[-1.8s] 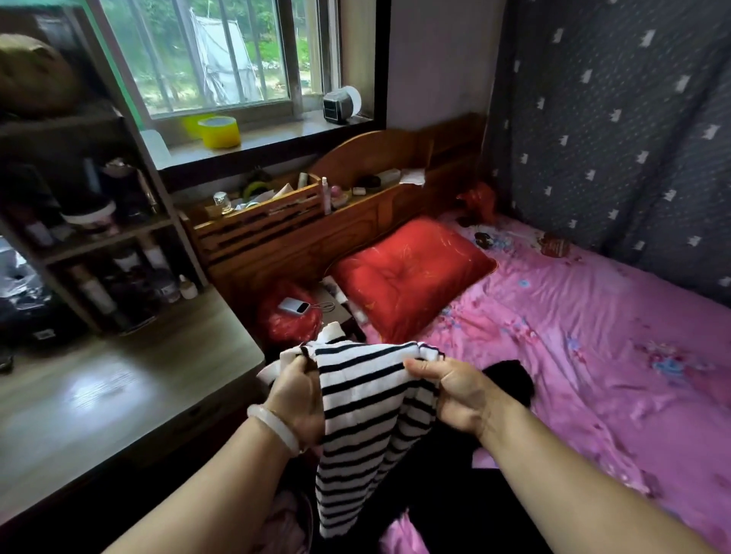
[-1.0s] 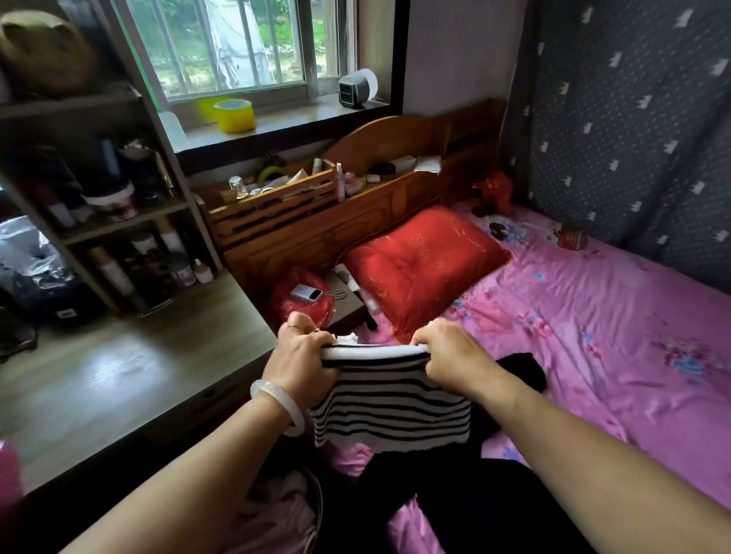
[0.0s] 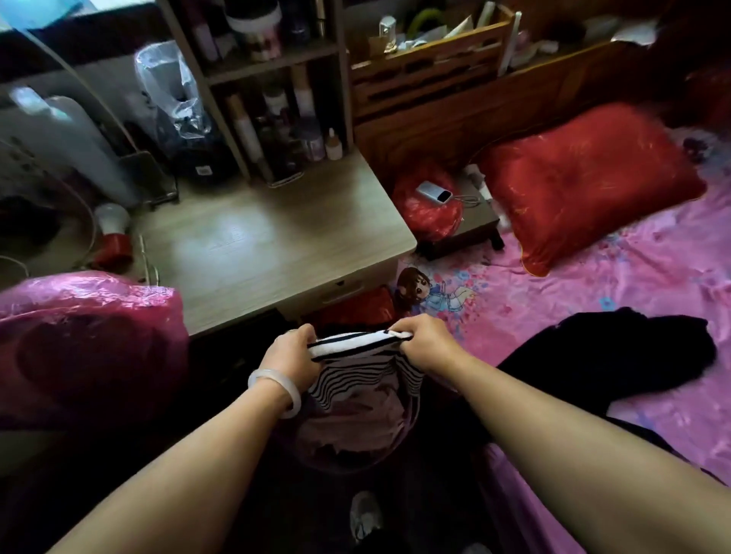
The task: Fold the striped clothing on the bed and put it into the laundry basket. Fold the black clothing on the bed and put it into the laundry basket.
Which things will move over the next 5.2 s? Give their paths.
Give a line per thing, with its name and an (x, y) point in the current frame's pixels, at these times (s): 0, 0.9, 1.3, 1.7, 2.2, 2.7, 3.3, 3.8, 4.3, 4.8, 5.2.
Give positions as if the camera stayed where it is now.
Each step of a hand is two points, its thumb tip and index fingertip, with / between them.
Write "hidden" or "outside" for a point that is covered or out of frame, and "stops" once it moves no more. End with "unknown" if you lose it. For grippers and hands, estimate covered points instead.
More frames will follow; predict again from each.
black-and-white striped top: (360, 363) outside stops
black garment: (651, 440) (651, 440) (651, 440) (651, 440) outside outside outside outside (674, 422) (585, 382) (526, 349)
left hand: (314, 357)/(316, 343) (402, 362)/(413, 361) (624, 430)/(639, 423) (700, 516)/(712, 505) (719, 500)/(686, 503) outside outside outside (712, 295)/outside (606, 227)/(635, 199) (511, 192)/(475, 181)
right hand: (409, 345)/(385, 339) (481, 400)/(473, 383) (681, 496)/(667, 473) outside outside outside outside outside outside outside outside

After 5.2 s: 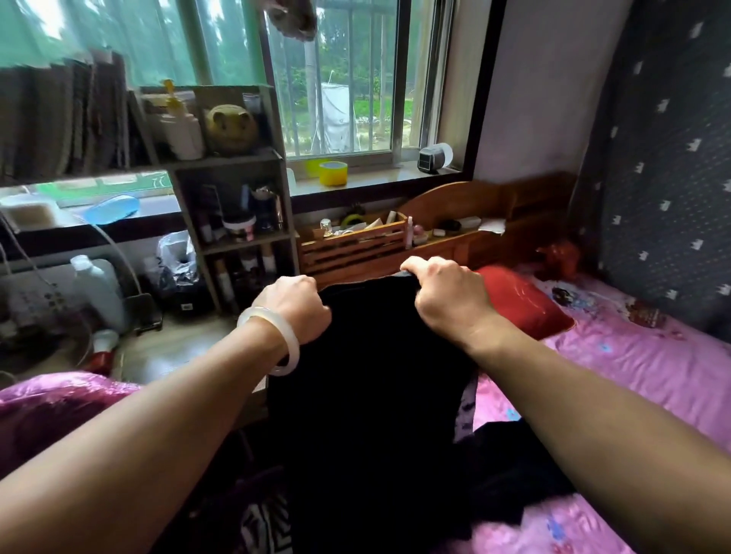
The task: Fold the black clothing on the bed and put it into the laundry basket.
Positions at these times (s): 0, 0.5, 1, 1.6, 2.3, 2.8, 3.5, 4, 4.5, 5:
black garment: (371, 406) (343, 425) (357, 387) (357, 416) (356, 412) (346, 343) (341, 334) (347, 330) (304, 378) (262, 469)
left hand: (318, 305)/(311, 302) (330, 296)/(341, 297) (337, 365)/(337, 340) (345, 380)/(352, 362) (356, 353)/(344, 328) (377, 412)/(331, 354) (314, 364)/(299, 334) (337, 380)/(319, 362) (238, 381)/(263, 384) (239, 457)/(229, 459)
right hand: (419, 278)/(402, 269) (330, 342)/(338, 320) (362, 283)/(352, 252) (368, 342)/(363, 355) (373, 358)/(370, 343) (339, 299)/(342, 297) (383, 324)/(377, 331) (397, 317)/(363, 322) (341, 359)/(333, 362) (293, 448)/(300, 438)

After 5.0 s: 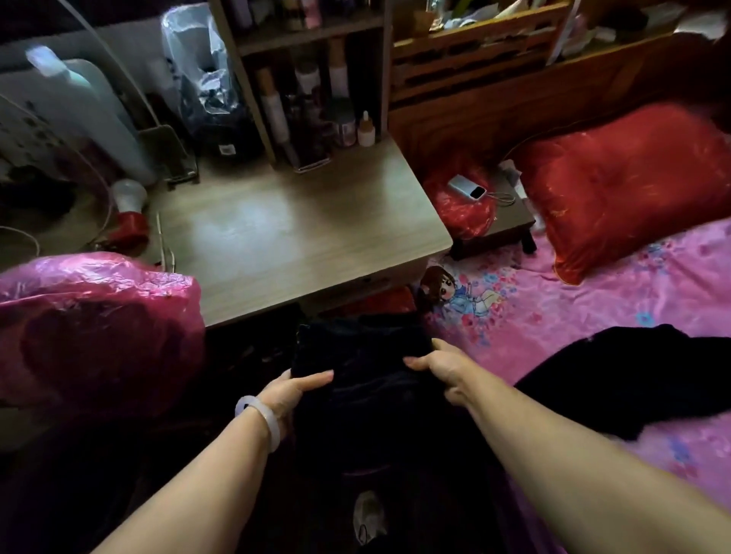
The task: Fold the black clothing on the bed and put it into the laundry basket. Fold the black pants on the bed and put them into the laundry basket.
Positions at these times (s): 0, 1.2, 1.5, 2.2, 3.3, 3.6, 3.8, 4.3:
black garment: (368, 394) (397, 369) hidden hidden hidden hidden hidden hidden
left hand: (337, 378)/(319, 368) (442, 360)/(436, 346) (528, 388)/(520, 374) (648, 298)/(632, 331) outside outside outside unknown
right hand: (401, 364)/(404, 349) (509, 396)/(520, 384) (564, 405)/(589, 416) (676, 361)/(654, 335) unknown

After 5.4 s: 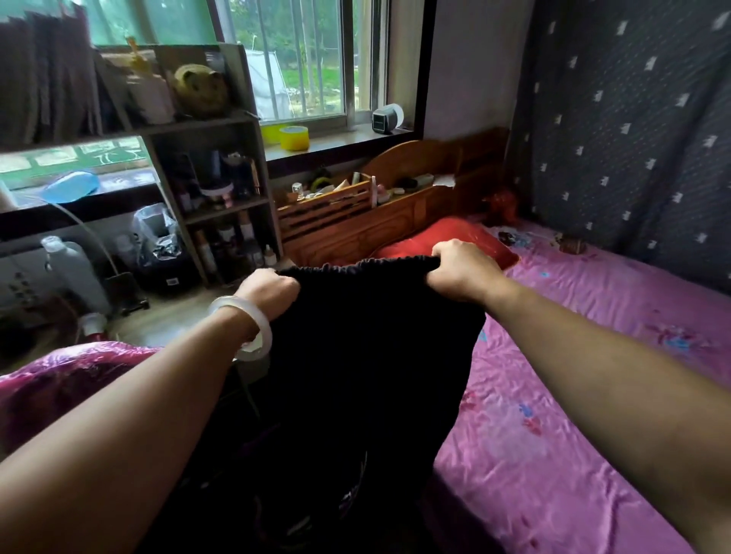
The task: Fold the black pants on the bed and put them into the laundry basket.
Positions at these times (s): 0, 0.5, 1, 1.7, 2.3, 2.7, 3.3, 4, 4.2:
black pants with elastic waistband: (371, 377) (389, 358) (400, 338) (396, 323) (396, 371) (404, 360) (397, 368) (397, 335) (390, 334)
left hand: (293, 291)/(293, 297) (370, 301)/(390, 262) (363, 316)/(363, 301) (358, 279)/(368, 288) (361, 303)/(369, 313) (354, 291)/(371, 294) (365, 314)/(361, 288) (375, 285)/(322, 243) (371, 292)/(343, 225)
right hand: (429, 277)/(435, 277) (385, 288)/(377, 270) (425, 248)/(399, 207) (462, 225)/(440, 238) (427, 301)/(412, 310) (452, 281)/(430, 287) (432, 297)/(423, 293) (429, 271)/(445, 240) (425, 263)/(435, 216)

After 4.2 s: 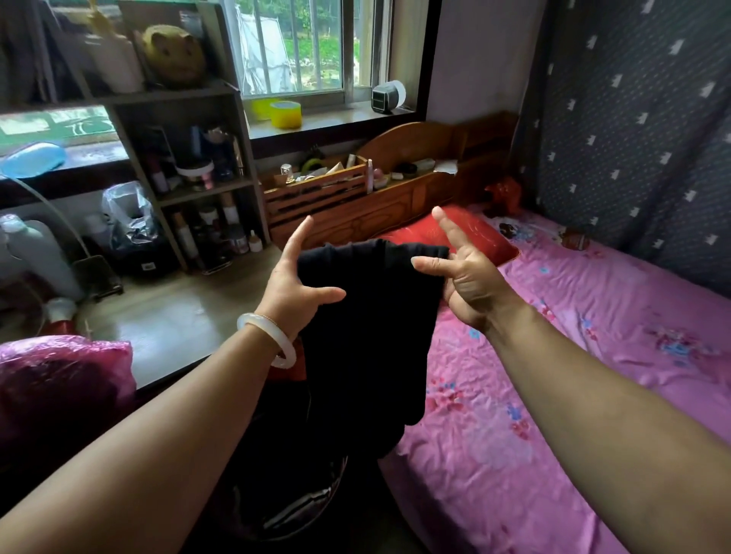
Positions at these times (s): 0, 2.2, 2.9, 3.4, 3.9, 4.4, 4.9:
black pants with elastic waistband: (368, 343) (356, 267) (401, 312) (424, 321) (383, 330) (333, 347) (268, 429)
right hand: (408, 270)/(423, 214) (442, 224)/(434, 229) (419, 277)/(402, 281) (403, 317)/(411, 299) (399, 317)/(396, 308) (362, 321)/(355, 324) (291, 405)/(298, 403)

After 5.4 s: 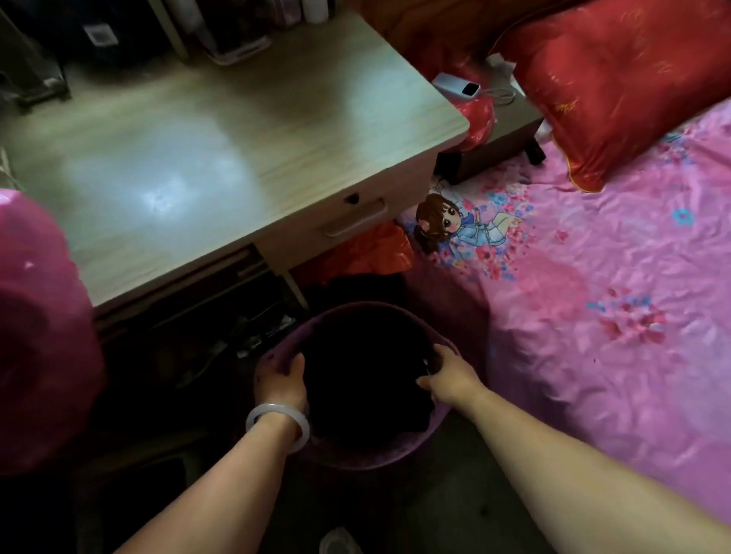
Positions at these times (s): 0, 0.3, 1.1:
left hand: (298, 352)/(296, 351) (335, 401)/(316, 376) (356, 418)/(354, 355)
right hand: (417, 381)/(433, 345) (413, 393)/(419, 353) (372, 408)/(365, 349)

